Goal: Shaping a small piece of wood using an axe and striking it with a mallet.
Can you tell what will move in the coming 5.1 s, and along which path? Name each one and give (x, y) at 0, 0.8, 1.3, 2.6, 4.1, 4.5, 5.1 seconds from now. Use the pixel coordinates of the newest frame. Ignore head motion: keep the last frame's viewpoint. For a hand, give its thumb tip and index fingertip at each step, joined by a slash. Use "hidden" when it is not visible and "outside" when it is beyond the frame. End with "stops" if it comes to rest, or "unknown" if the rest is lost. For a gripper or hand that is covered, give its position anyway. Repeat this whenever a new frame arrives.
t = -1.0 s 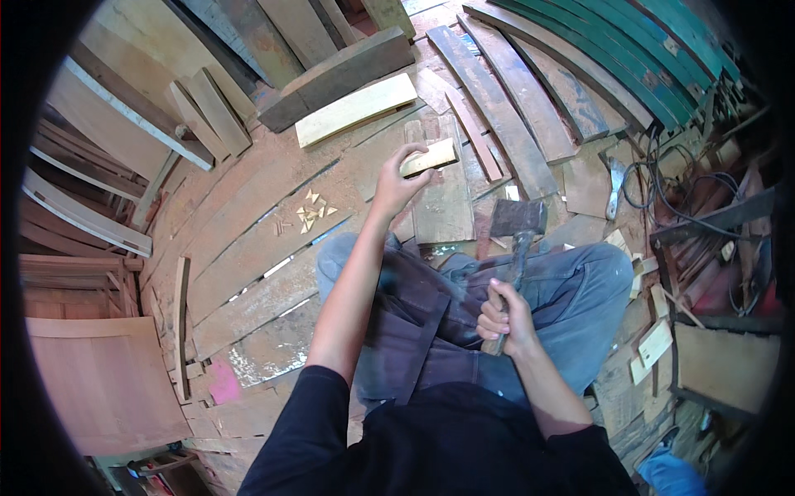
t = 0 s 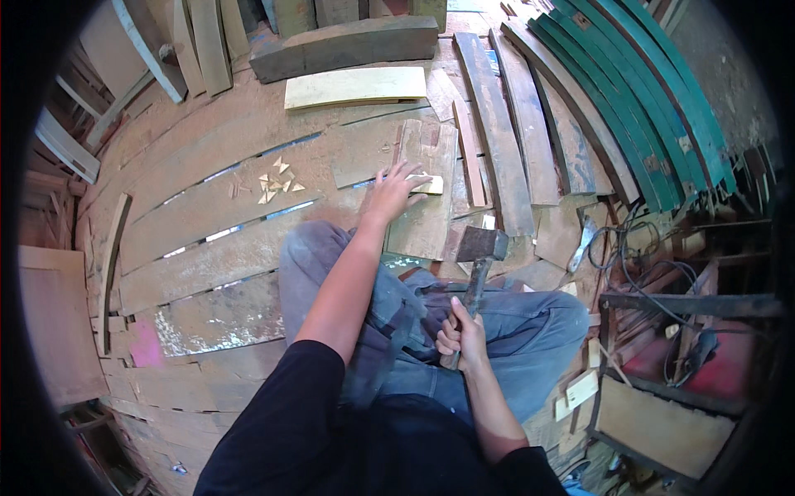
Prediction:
dark short-handled axe: (475, 283) (458, 211) (463, 214) (483, 197) (457, 214) (477, 220) (462, 217)
right hand: (459, 297)/(458, 323) (448, 233)/(458, 250) (450, 232)/(461, 247) (460, 223)/(465, 231) (445, 238)/(457, 255) (459, 240)/(470, 259) (449, 243)/(463, 260)

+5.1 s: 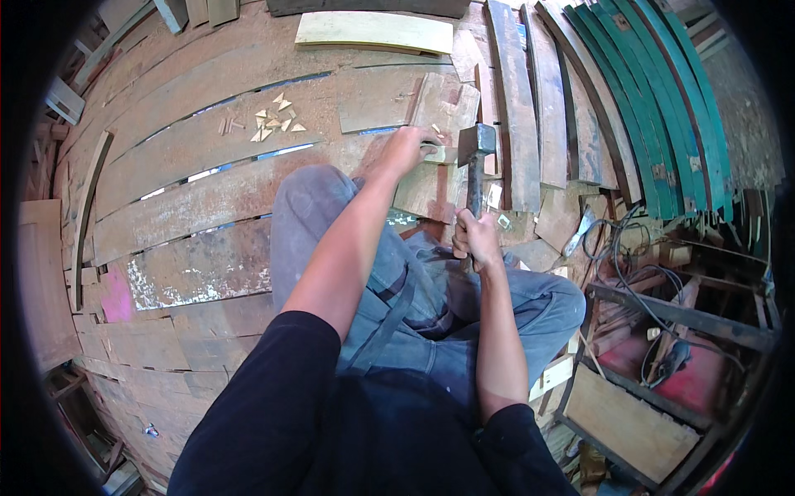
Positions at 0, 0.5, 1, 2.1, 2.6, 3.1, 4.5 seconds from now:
dark short-handled axe: (476, 184) (475, 179) (557, 139) (589, 125) (477, 176) (533, 146) (475, 185)
left hand: (435, 153)/(439, 143) (435, 150)/(436, 138) (430, 151)/(431, 139) (431, 154)/(429, 143) (430, 152)/(430, 140) (432, 154)/(428, 142) (428, 126)/(421, 120)
right hand: (458, 208)/(471, 228) (460, 206)/(473, 224) (517, 159)/(518, 188) (535, 149)/(535, 172) (464, 205)/(476, 221) (498, 172)/(499, 190) (460, 204)/(471, 222)

